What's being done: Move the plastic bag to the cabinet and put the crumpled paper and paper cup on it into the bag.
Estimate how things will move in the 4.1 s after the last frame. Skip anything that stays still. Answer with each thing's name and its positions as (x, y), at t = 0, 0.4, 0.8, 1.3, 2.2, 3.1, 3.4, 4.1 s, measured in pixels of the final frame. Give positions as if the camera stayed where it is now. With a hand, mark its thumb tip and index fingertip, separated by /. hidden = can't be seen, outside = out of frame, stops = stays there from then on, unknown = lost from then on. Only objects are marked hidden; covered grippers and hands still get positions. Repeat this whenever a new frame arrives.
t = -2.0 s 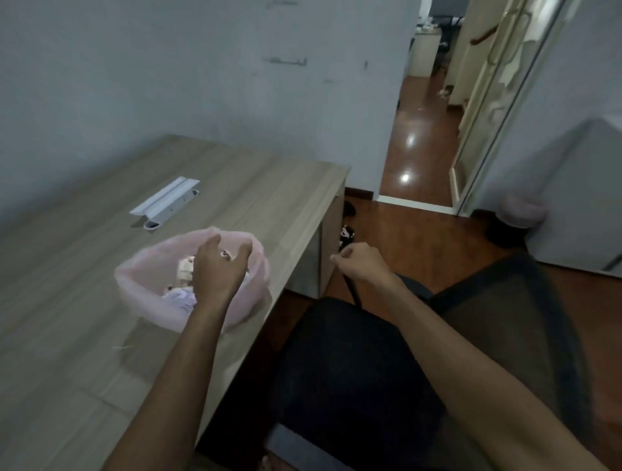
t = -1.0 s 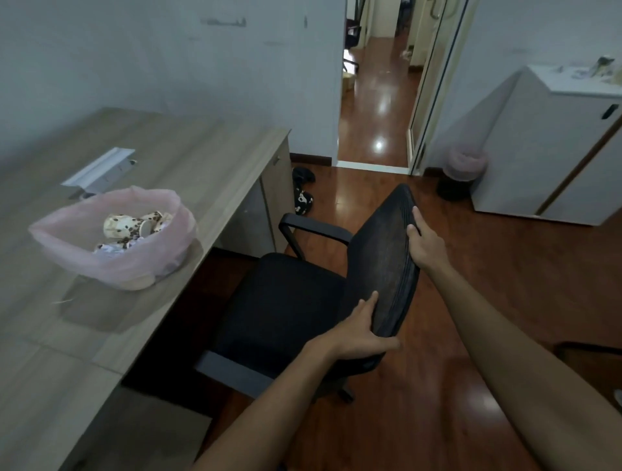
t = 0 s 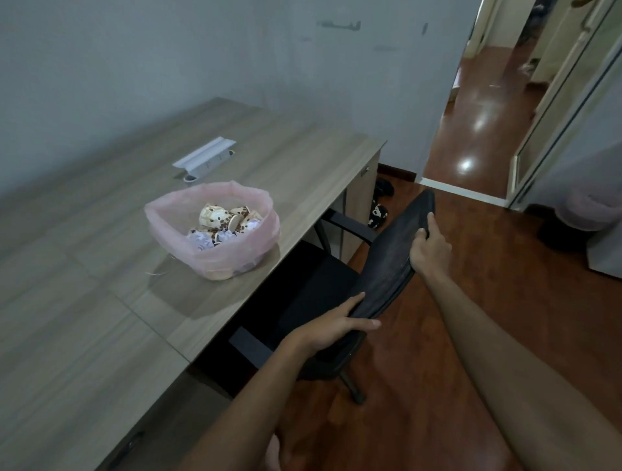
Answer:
black office chair: (340, 291) (327, 267) (328, 264) (308, 262) (308, 262) (308, 262) hidden hidden
pink plastic bag: (215, 230) (215, 230) (215, 230) (215, 230) (224, 220) (468, 93) (484, 99) (502, 80)
left hand: (383, 322)/(367, 294) (326, 291)/(323, 270) (325, 291)/(323, 269) (279, 249)/(277, 242) (162, 192)/(163, 200) (420, 55)/(423, 58) (451, 54)/(448, 64) (470, 27)/(465, 36)
right hand: (425, 229)/(433, 214) (375, 208)/(384, 195) (375, 207)/(385, 195) (305, 204)/(319, 195) (275, 194)/(277, 201) (565, 57)/(557, 61) (566, 58)/(559, 63) (582, 45)/(574, 50)

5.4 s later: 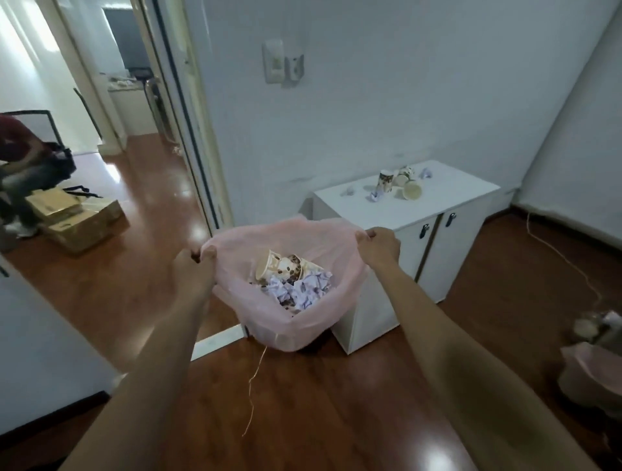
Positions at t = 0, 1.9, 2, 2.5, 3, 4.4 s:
pink plastic bag: (287, 282) (379, 193) (380, 190) (377, 189) (375, 196) (370, 189)
crumpled paper ball: (373, 196) hidden hidden (358, 159) (357, 189) hidden
left hand: (209, 248)/(213, 255) (334, 169)/(336, 174) (334, 168)/(339, 170) (333, 160)/(339, 161) (333, 165)/(333, 172) (333, 156)/(334, 160)
right hand: (363, 235)/(366, 249) (379, 185)/(377, 186) (381, 181)/(378, 182) (375, 152)/(366, 150) (346, 157)/(344, 158) (386, 166)/(379, 165)

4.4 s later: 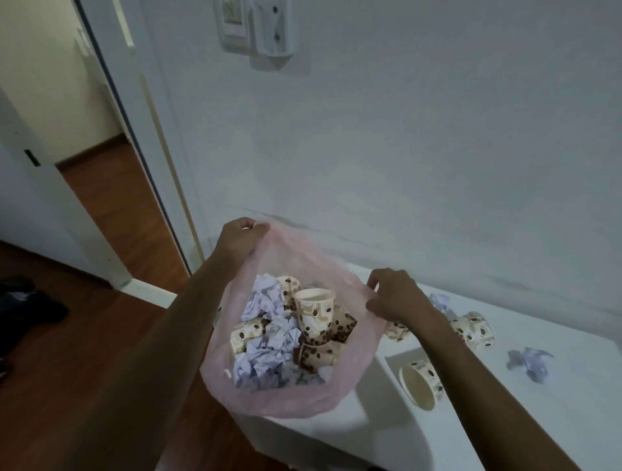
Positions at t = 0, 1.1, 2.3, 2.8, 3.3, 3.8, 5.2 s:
pink plastic bag: (292, 325) (317, 321) (315, 325) (311, 324) (309, 325) (327, 319) (387, 317)
patterned paper cup: (396, 330) (428, 249) (401, 344) stops
patterned paper cup: (424, 383) (424, 383) (424, 383) (450, 355) (311, 273) (338, 293) (338, 293)
patterned paper cup: (471, 332) (471, 332) (471, 332) (471, 332) (471, 332) hidden (511, 254)
left hand: (264, 224)/(265, 232) (269, 231)/(266, 238) (289, 240)/(286, 250) (276, 230)/(272, 236) (281, 228)/(273, 234) (294, 226)/(287, 233) (321, 231)/(320, 238)
right hand: (374, 304)/(371, 290) (421, 251)/(436, 227) (434, 313)/(460, 318) (435, 357)/(477, 370) (285, 280)/(314, 261) (442, 318)/(450, 300) (491, 280)/(503, 238)

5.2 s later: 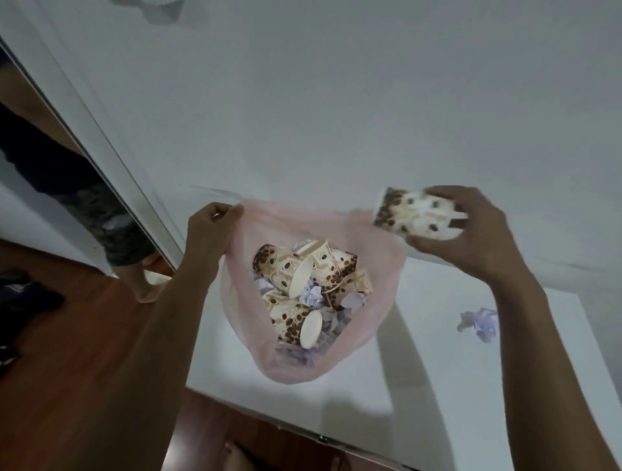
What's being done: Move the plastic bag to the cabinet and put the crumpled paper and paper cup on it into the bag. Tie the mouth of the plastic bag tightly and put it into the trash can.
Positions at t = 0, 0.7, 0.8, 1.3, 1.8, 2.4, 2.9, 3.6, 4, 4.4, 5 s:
pink plastic bag: (309, 289) (314, 288) (314, 288) (316, 288) (315, 291) (321, 285) (332, 283) (319, 280) (324, 280) (325, 288) (339, 216)
patterned paper cup: (418, 214) (351, 287) stops
crumpled paper ball: hidden hidden hidden hidden (327, 202) (324, 219) (324, 219) (324, 219) (324, 219) hidden hidden
crumpled paper ball: (485, 324) (485, 324) (485, 324) (485, 324) (485, 324) (485, 324) (480, 319) (345, 243) (330, 308) (330, 308) hidden
left hand: (238, 205)/(239, 212) (250, 202)/(249, 208) (249, 203)/(248, 208) (251, 201)/(251, 206) (259, 197)/(258, 204) (288, 196)/(286, 204) (315, 195)/(314, 203) (291, 180)/(287, 185) (294, 206)/(265, 194) (269, 233)/(255, 227) (207, 151)/(201, 138)
right hand: (409, 244)/(424, 197) (409, 241)/(411, 236) (393, 267)/(396, 249) (415, 278)/(412, 272) (315, 202)/(318, 199) (421, 220)/(418, 225) (478, 322)/(478, 310) (339, 241)/(340, 233) (373, 255)/(408, 214) (412, 271)/(416, 274) (473, 143)/(480, 137)

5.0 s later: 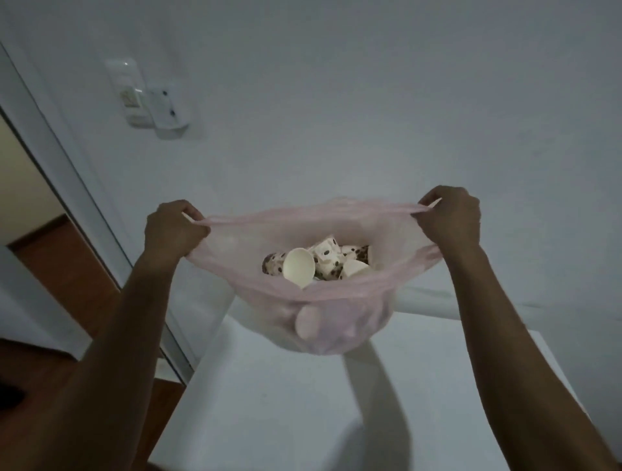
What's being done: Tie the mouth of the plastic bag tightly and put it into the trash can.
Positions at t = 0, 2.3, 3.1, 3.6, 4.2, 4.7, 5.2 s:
pink plastic bag: (319, 277) (321, 337) (327, 341) (323, 350) (326, 343) (328, 348) (327, 352)
left hand: (206, 231)/(202, 222) (306, 286)/(302, 280) (316, 308)/(306, 293) (307, 289)/(311, 302) (301, 263)/(303, 296) (310, 300)/(309, 312) (326, 304)/(325, 295)
right hand: (415, 213)/(419, 208) (360, 278)/(351, 285) (343, 287)/(339, 280) (311, 322)/(315, 339) (342, 290)/(339, 307) (345, 292)/(339, 305) (331, 295)/(338, 307)

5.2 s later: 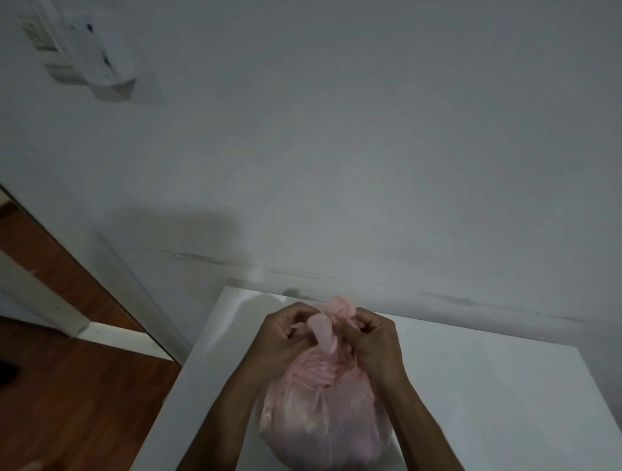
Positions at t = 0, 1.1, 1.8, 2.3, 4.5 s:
pink plastic bag: (326, 400) (327, 405) (310, 401) (312, 359) (129, 401)
left hand: (325, 334)/(325, 323) (333, 330)/(309, 335) (306, 313)/(319, 313) (246, 302)/(253, 312) (116, 383)/(115, 388)
right hand: (332, 319)/(340, 334) (321, 331)/(320, 346) (326, 329)/(334, 331) (365, 355)/(357, 351) (171, 382)/(176, 388)

